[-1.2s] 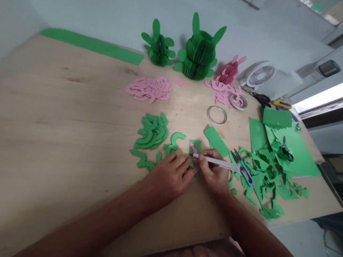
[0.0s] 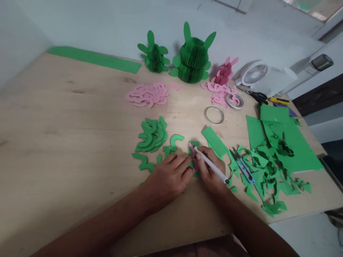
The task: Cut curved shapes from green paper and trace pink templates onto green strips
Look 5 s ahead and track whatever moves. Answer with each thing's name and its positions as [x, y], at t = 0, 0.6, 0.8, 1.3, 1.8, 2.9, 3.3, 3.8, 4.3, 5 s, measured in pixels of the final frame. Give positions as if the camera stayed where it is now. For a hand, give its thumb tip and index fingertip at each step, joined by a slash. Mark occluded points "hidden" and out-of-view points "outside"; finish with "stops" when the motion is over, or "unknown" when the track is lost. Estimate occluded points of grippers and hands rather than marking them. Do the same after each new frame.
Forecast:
white pen: [211, 165] [212, 165] [217, 161] [213, 159] [213, 159] [213, 158] [216, 157] [213, 158] [214, 158] [216, 157]
left hand: [190, 173]/[190, 170] [193, 179]/[195, 172] stops
right hand: [198, 156]/[195, 151] [199, 156]/[196, 152] [201, 154]/[199, 155] [197, 155]/[197, 157] [197, 155]/[197, 157] [198, 154]/[198, 157] [200, 153]/[200, 156] stops

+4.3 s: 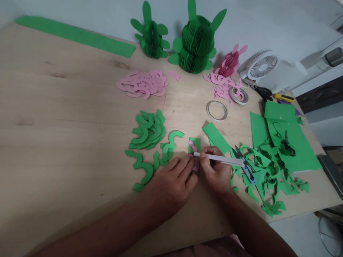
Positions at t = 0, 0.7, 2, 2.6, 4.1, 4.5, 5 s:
white pen: [218, 158] [220, 158] [216, 168] [213, 172] [211, 174] [211, 174] [220, 161]
right hand: [202, 153]/[201, 157] [203, 153]/[203, 157] [202, 155]/[196, 148] [201, 155]/[194, 148] [201, 155]/[192, 148] [201, 155]/[193, 147] [205, 153]/[199, 148]

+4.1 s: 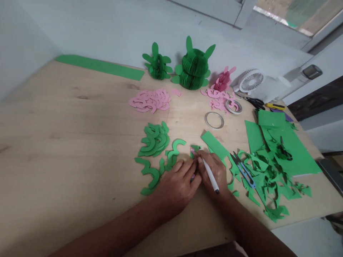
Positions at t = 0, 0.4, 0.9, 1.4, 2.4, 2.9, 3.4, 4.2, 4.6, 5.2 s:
white pen: [211, 176] [211, 175] [217, 163] stops
right hand: [201, 159]/[193, 153] [201, 159]/[193, 152] [204, 156]/[198, 153] [201, 157]/[199, 157] stops

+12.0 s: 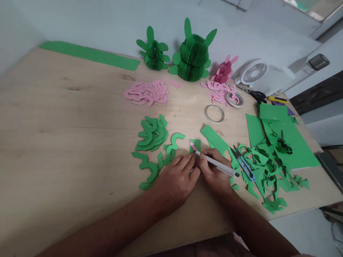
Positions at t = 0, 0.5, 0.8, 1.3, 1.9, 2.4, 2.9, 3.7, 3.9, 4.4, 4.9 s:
right hand: [202, 155]/[201, 157] [200, 154]/[197, 153] [199, 153]/[196, 152] [198, 153]/[195, 152] [200, 154]/[197, 154] [201, 154]/[198, 155] [202, 154]/[199, 156] stops

